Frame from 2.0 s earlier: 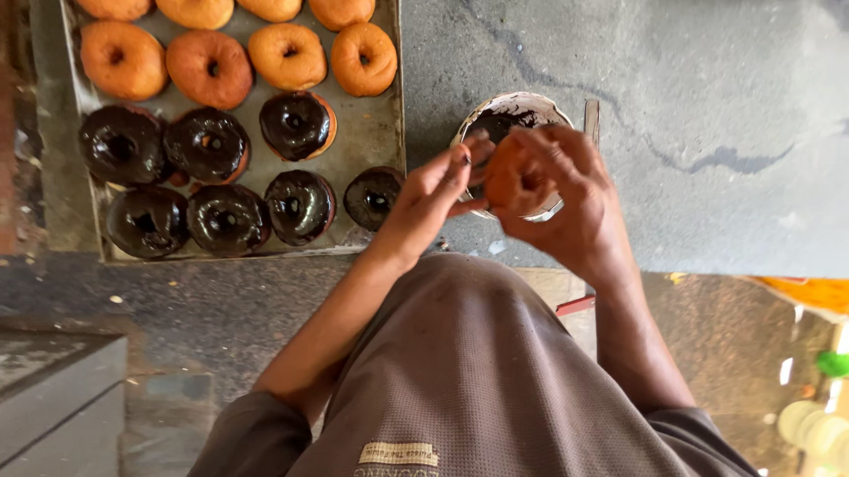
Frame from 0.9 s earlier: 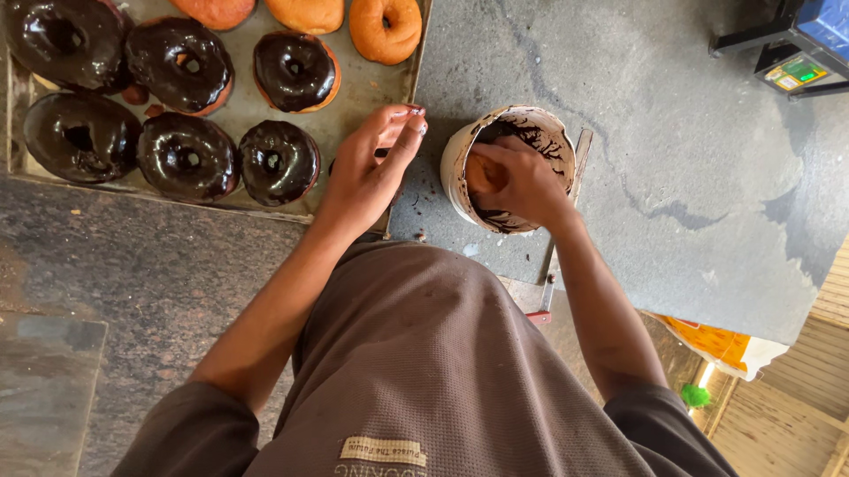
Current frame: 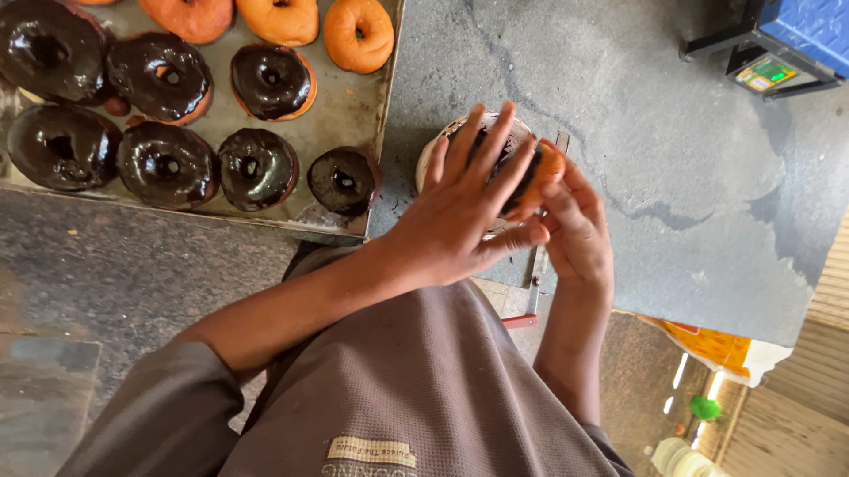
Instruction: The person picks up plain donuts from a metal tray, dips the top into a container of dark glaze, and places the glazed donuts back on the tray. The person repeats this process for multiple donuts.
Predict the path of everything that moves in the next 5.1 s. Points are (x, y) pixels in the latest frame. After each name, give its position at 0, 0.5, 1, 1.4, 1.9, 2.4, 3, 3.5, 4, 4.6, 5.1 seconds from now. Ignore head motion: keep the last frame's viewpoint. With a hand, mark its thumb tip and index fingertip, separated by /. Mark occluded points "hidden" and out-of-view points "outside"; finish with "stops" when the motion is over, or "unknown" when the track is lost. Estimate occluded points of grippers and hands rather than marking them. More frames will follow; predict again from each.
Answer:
small ring donut: (533, 179) (461, 177) (503, 177) (537, 174) (554, 177) (583, 165) (554, 172) (565, 201) (496, 125) (391, 117) (374, 128)
left hand: (539, 236)/(527, 138) (423, 178)/(387, 108) (453, 197)/(425, 118) (550, 233)/(523, 136) (521, 223)/(496, 154) (441, 246)/(466, 177) (524, 274)/(526, 161) (449, 247)/(478, 182) (426, 188)/(416, 164) (310, 121)/(301, 109) (387, 59)/(361, 12)
right hand: (551, 187)/(539, 149) (459, 198)/(464, 152) (508, 184)/(510, 142) (551, 185)/(546, 140) (588, 196)/(578, 139) (645, 171)/(590, 151) (602, 178)/(531, 167) (637, 204)/(578, 152) (562, 120)/(525, 109) (398, 77)/(403, 94) (470, 69)/(466, 56)

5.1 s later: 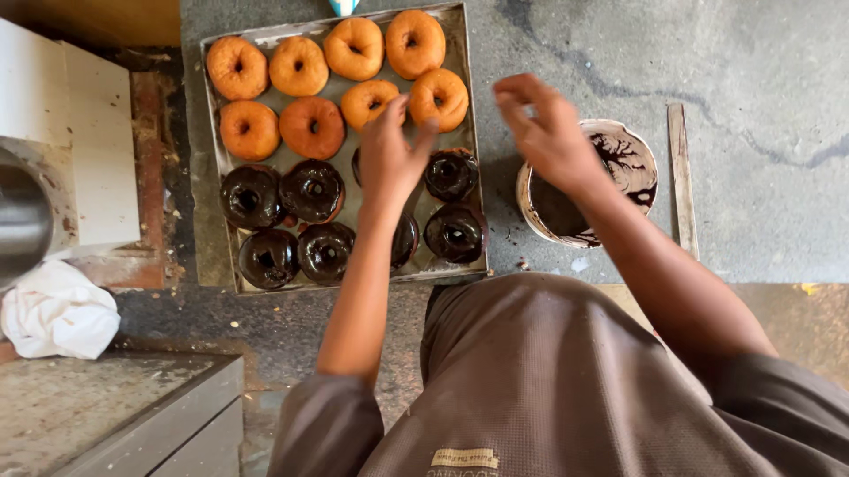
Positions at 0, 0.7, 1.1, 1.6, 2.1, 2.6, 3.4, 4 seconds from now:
golden ring donut: (439, 101) (497, 97) (627, 187) (579, 188) (565, 198) (635, 199) (651, 184) (664, 186)
left hand: (436, 121)/(407, 95) (505, 105)/(480, 48) (583, 187)/(571, 131) (462, 178)/(447, 163) (484, 179)/(472, 160) (630, 258)/(603, 164) (616, 246)/(575, 181) (507, 293)/(527, 242)
right hand: (504, 102)/(499, 92) (695, 194)/(706, 156) (613, 238)/(634, 143) (577, 221)/(572, 166) (558, 218)/(558, 171) (668, 210)/(661, 155) (699, 206)/(668, 144) (731, 173)/(642, 163)

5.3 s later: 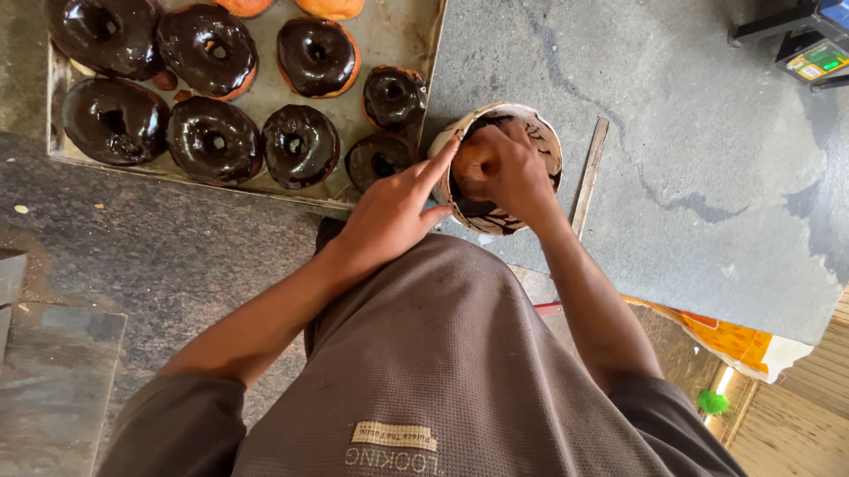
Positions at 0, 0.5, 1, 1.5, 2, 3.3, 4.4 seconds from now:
golden ring donut: (478, 167) (564, 188) (575, 169) (602, 167) (582, 163) (584, 172) (487, 116)
left hand: (453, 214)/(455, 134) (465, 185)/(482, 118) (582, 242)/(579, 131) (483, 233)/(487, 158) (486, 242)/(511, 162) (484, 210)/(486, 175) (460, 100)/(467, 79)
right hand: (466, 187)/(475, 134) (592, 211)/(606, 161) (602, 200)/(628, 143) (667, 193)/(634, 153) (653, 174)/(591, 147) (660, 180)/(621, 137) (622, 132)/(573, 133)

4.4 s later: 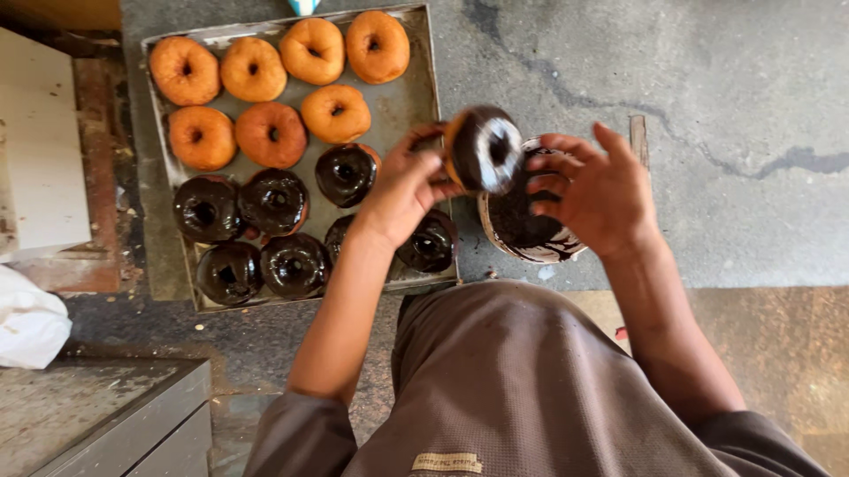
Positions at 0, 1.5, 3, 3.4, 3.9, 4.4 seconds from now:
golden ring donut: (483, 151) (396, 100) stops
golden ring donut: (336, 114) (353, 70) (515, 198) (513, 194) (559, 181) (494, 198)
left hand: (432, 158)/(440, 134) (353, 66)/(323, 15) (488, 191)/(472, 164) (487, 193)/(472, 166) (519, 219)/(490, 161) (440, 183)/(414, 156)
right hand: (600, 127)/(551, 145) (697, 152)/(668, 159) (521, 207)/(502, 169) (515, 219)/(504, 167) (595, 162)/(558, 148) (495, 211)/(495, 170)

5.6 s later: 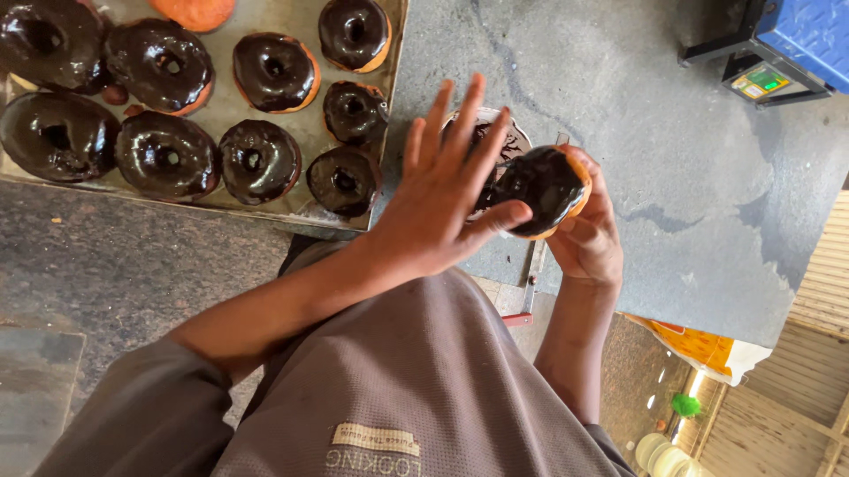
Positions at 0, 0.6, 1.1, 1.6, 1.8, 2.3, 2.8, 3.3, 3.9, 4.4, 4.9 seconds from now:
golden ring donut: (545, 191) (547, 168) (584, 149) (593, 181) (593, 186) (599, 188) (612, 187) (555, 155) (389, 101) (418, 150) (507, 192)
left hand: (526, 216)/(508, 110) (543, 230)/(508, 134) (466, 234)/(468, 157) (475, 238)/(488, 157) (541, 257)/(554, 143) (548, 311)/(576, 197) (453, 233)/(483, 156) (428, 214)/(426, 183) (318, 99)/(342, 85) (354, 129)/(386, 133) (451, 144)/(474, 157)
right hand: (560, 224)/(569, 151) (559, 200)/(582, 135) (634, 159)/(586, 132) (651, 198)/(582, 142) (656, 195)/(594, 136) (656, 206)/(616, 146) (665, 208)/(619, 144) (601, 161)/(563, 117) (433, 80)/(378, 74) (464, 129)/(418, 122) (562, 195)/(522, 169)

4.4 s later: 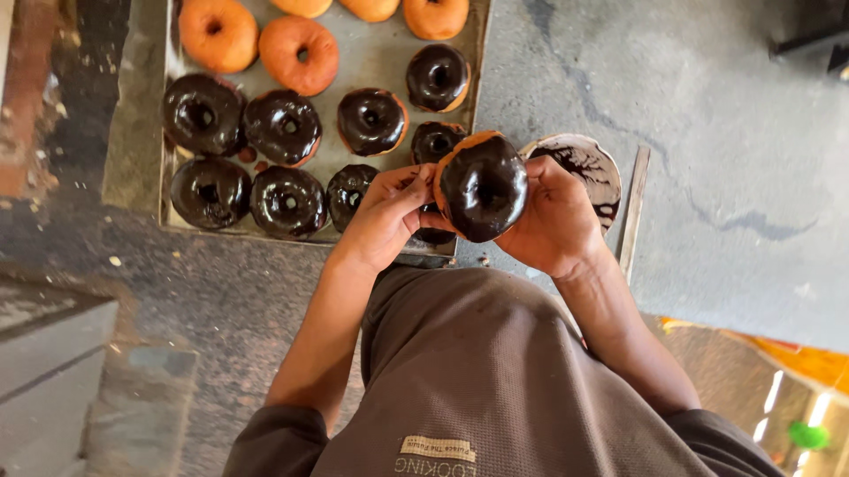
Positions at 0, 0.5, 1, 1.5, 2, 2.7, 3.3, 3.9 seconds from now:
golden ring donut: (482, 187) (574, 215) (574, 209) (577, 208) (582, 218) (591, 242) (587, 209) (617, 250)
left hand: (423, 176)/(452, 174) (512, 177)/(538, 185) (535, 176)/(553, 184) (541, 181)/(553, 180) (538, 179)/(553, 188) (547, 194)/(563, 195) (555, 182)/(562, 180) (575, 218)/(577, 208)
right hand: (522, 163)/(478, 164) (633, 213)/(586, 193) (643, 208)/(599, 197) (568, 259)/(576, 233) (639, 225)/(601, 210) (641, 247)/(597, 216) (590, 236)/(586, 220) (573, 257)/(571, 234)

